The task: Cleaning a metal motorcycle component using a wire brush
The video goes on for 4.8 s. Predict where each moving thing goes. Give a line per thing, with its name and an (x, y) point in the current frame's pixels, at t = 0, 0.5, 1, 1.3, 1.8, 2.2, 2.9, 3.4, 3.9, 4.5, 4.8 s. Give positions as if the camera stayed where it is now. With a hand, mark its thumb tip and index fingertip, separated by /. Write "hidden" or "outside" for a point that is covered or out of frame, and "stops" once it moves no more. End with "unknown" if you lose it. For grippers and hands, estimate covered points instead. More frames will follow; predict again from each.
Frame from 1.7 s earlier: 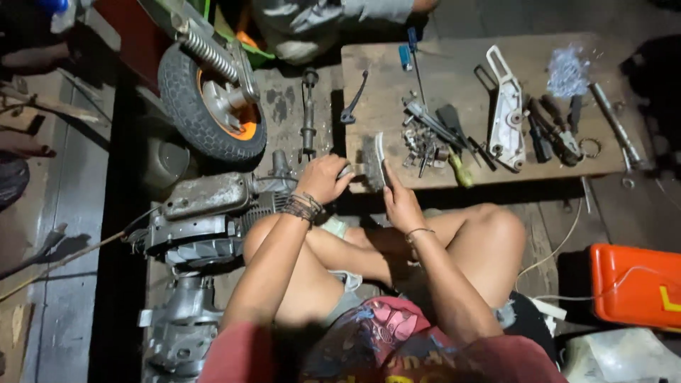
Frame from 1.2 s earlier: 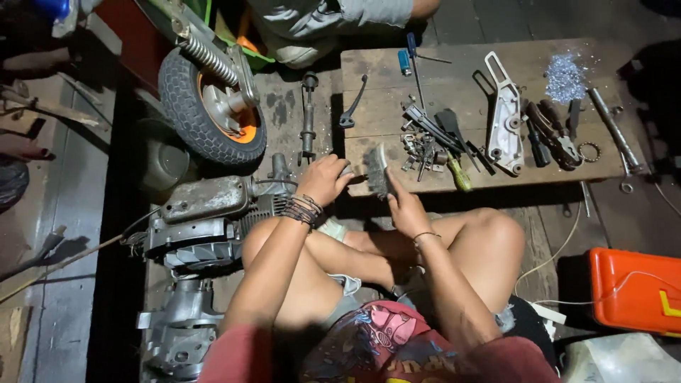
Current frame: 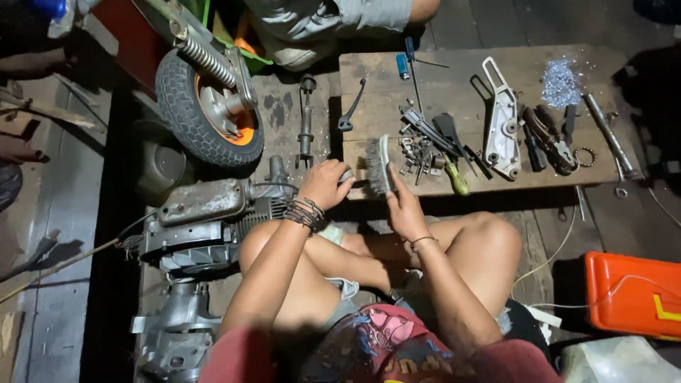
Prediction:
red-handled wire brush: (384, 171) (374, 175) (381, 178) (371, 177) (379, 180) (379, 184) (377, 153) (396, 163) stops
black flat brush: (449, 132) (449, 132) (449, 132) (449, 132) (449, 132) (449, 132) (449, 132) (449, 132) (449, 130) (373, 178) (361, 183)
left hand: (352, 181)/(347, 173) (354, 179)/(345, 173) (353, 180)/(341, 178) (347, 170)/(339, 176) (349, 172)/(341, 175) (347, 168)/(339, 175) (354, 165)/(343, 169) (352, 172)/(342, 177) stops
right hand: (388, 193)/(388, 161) (376, 197)/(376, 171) (386, 199)/(385, 172) (378, 200)/(378, 169) (385, 200)/(384, 171) (382, 201)/(382, 175) (376, 168)/(379, 152) (427, 161)/(434, 154) (455, 144)/(465, 140) (379, 201)/(379, 174) (368, 222)/(366, 187)

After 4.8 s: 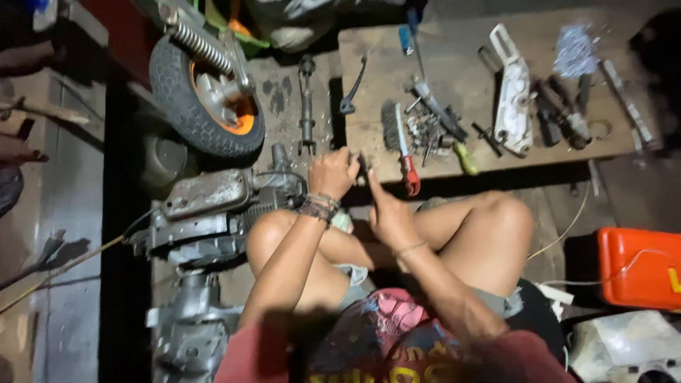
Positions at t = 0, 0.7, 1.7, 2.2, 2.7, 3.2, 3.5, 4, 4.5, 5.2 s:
black flat brush: (366, 170) (369, 166) (368, 170) (366, 171) (364, 171) (364, 169) (354, 153) (352, 152) (352, 149) (363, 167)
right hand: (375, 209)/(371, 173) (374, 204)/(370, 169) (376, 206)/(372, 172) (373, 209)/(369, 173) (372, 212)/(368, 176) (371, 210)/(368, 176) (364, 195)/(358, 159) (361, 191)/(356, 155) (360, 187)/(355, 150) (372, 207)/(365, 172)

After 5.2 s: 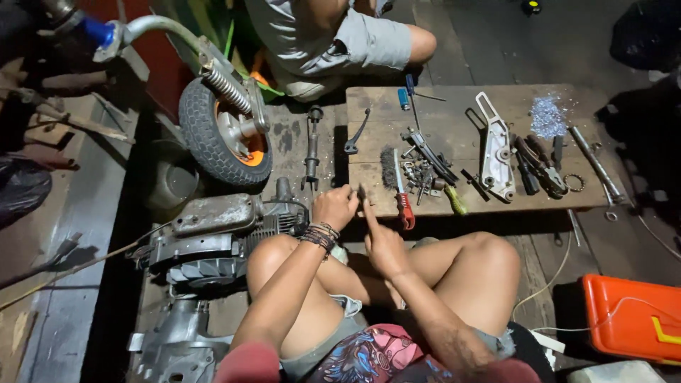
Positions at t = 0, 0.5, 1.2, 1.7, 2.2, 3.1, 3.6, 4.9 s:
black flat brush: (364, 198) (364, 197) (378, 207) (386, 195) (381, 200) (371, 200) (375, 202) (372, 207)
right hand: (370, 236)/(366, 203) (370, 234)/(366, 201) (383, 218)/(377, 209) (389, 212)/(389, 200) (382, 208)/(383, 190) (375, 224)/(370, 199) (375, 220)/(378, 203) (375, 225)/(374, 224)

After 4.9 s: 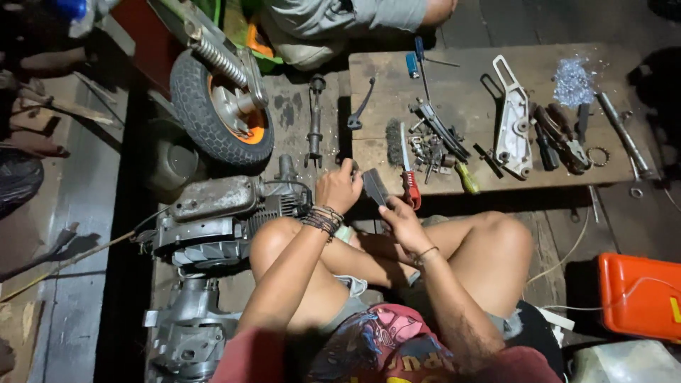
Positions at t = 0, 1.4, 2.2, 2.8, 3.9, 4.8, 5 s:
black flat brush: (377, 189) (393, 175) (369, 184) (372, 189) (374, 192) (394, 174) (379, 182)
right hand: (380, 207)/(379, 206) (390, 196)/(388, 184) (376, 212)/(377, 186) (382, 225)/(380, 194) (380, 220)/(381, 192) (390, 198)/(391, 189) (384, 200)/(383, 193)

